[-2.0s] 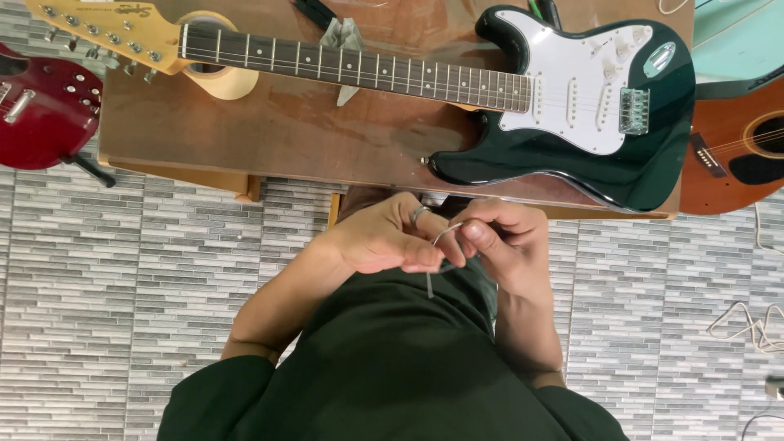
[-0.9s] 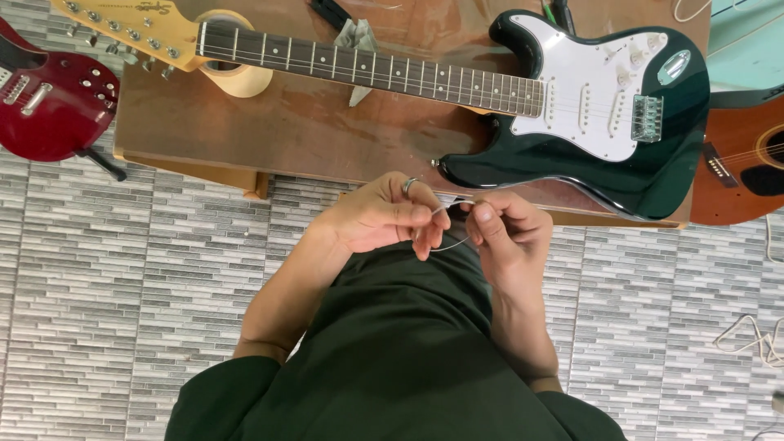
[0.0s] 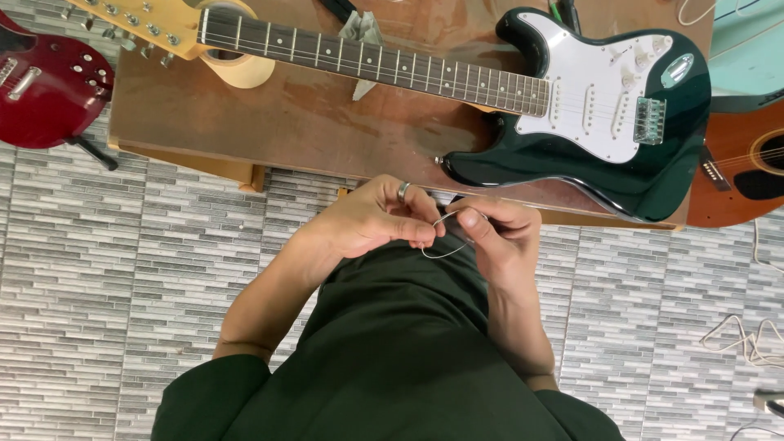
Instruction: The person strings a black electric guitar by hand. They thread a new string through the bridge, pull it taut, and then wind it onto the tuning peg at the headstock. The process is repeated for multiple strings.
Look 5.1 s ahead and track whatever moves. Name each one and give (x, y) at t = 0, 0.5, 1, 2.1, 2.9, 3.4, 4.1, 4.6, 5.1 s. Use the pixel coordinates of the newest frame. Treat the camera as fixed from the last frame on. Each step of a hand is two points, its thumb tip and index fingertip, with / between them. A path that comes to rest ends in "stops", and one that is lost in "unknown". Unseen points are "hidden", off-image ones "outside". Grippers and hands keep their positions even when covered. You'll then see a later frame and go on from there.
silver guitar string: (446, 235) (414, 168) (436, 220) (457, 216) (451, 204) (447, 197) (441, 189) (445, 185) (446, 194)
left hand: (434, 236)/(444, 223) (375, 141)/(392, 177) (448, 179)/(441, 230) (438, 177)/(451, 208) (439, 164)/(445, 196) (435, 150)/(423, 183) (418, 151)/(403, 182) (420, 160)/(414, 199) (424, 168)/(426, 211)
right hand: (455, 212)/(449, 204) (490, 187)/(480, 176) (443, 212)/(450, 194) (477, 198)/(463, 186) (451, 194)/(452, 174) (453, 169)/(446, 163) (473, 178)/(461, 165) (453, 194)/(451, 178) (444, 210)/(454, 194)

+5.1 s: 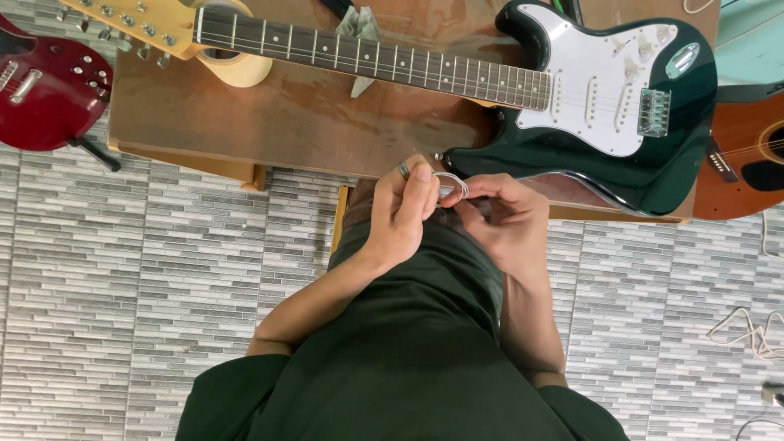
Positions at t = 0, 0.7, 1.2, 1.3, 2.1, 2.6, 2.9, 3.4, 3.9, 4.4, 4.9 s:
silver guitar string: (447, 189) (465, 208) (442, 179) (430, 173) (460, 209) (461, 182) (453, 201) (464, 182) (450, 178) (442, 187) (352, 137)
left hand: (424, 163)/(426, 206) (442, 166)/(424, 200) (415, 154)/(407, 191) (400, 153)/(399, 188) (442, 182)/(422, 216) (429, 166)/(433, 196) (458, 184)/(463, 167) (451, 172)/(458, 188) (423, 154)/(440, 168) (430, 176)/(433, 166) (335, 135)/(333, 128)
right hand: (445, 205)/(455, 189) (475, 206)/(469, 178) (504, 178)/(495, 148) (524, 183)/(575, 171) (461, 217)/(465, 221) (473, 187)/(475, 170) (467, 184)/(460, 172) (490, 178)/(483, 167) (519, 185)/(510, 161) (468, 171)/(468, 165) (446, 185)/(440, 175)

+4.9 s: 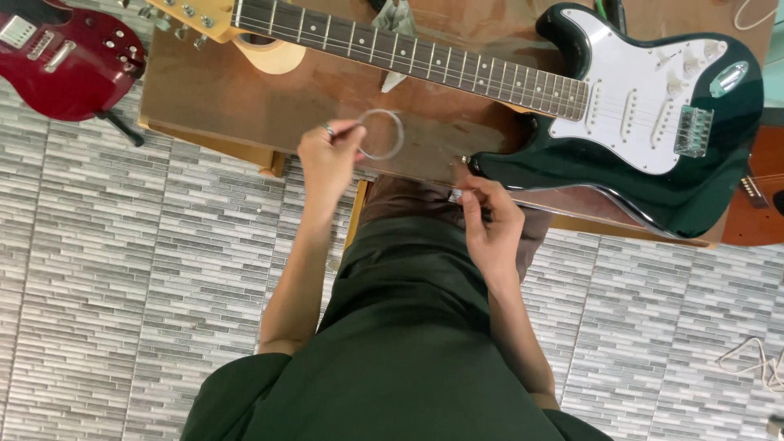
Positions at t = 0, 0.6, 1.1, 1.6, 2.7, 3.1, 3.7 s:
silver guitar string: (379, 134) (340, 101) stops
left hand: (362, 131)/(361, 123) (339, 93)/(314, 83) (362, 100)/(328, 73) (213, 67)/(195, 50) (162, 8)/(172, 20) (172, 2)/(174, 12) (249, 16)/(250, 25)
right hand: (472, 191)/(466, 180) (477, 198)/(472, 191) (638, 141)/(669, 121) (591, 114)/(599, 113) (268, 26)/(270, 28) (270, 31)/(272, 38) (285, 19)/(282, 28)

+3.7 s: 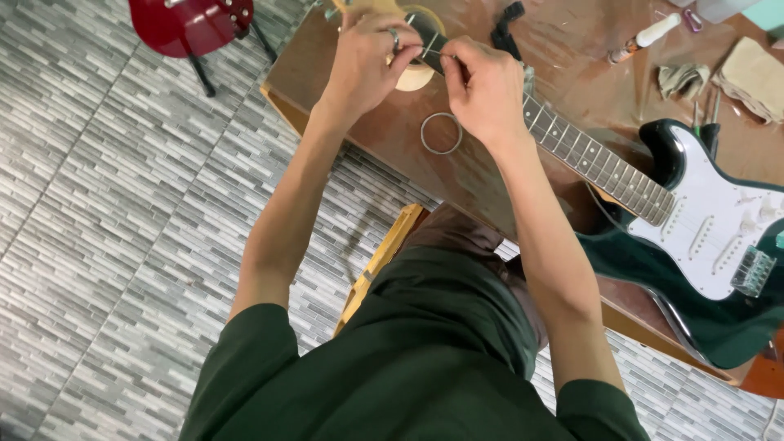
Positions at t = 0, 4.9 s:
thin silver guitar string: (541, 126) outside
left hand: (419, 45)/(415, 52) outside
right hand: (453, 59)/(447, 66) outside/(781, 291)

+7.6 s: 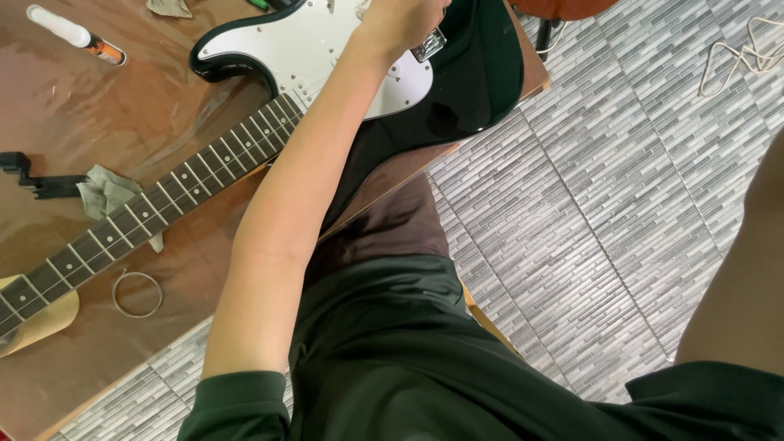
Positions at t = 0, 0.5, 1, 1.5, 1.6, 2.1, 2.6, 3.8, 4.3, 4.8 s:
thin silver guitar string: hidden hidden hidden (294, 404) (305, 439) outside (160, 338) (207, 415) (201, 411) (216, 397)

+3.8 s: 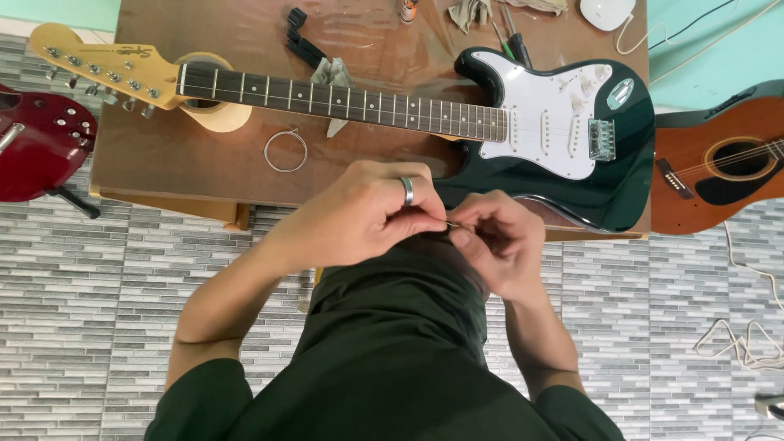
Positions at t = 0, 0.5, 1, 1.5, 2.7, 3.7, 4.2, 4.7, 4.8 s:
thin silver guitar string: (451, 224) (451, 218) (460, 220) (470, 221) (487, 244) (473, 243) (485, 243) (487, 245) (486, 249)
left hand: (444, 224)/(437, 226) (444, 220)/(441, 220) (447, 224)/(450, 224) (459, 223)/(472, 217) (475, 240)/(485, 242) (462, 237)/(461, 251) (475, 242)/(487, 237) (479, 244)/(478, 243) (478, 245)/(477, 245)
right hand: (451, 231)/(454, 218) (448, 219)/(454, 219) (463, 218)/(464, 222) (472, 224)/(481, 221) (480, 243)/(490, 244) (481, 241)/(477, 253) (479, 242)/(487, 242) (484, 245)/(490, 251) (483, 248)/(488, 253)

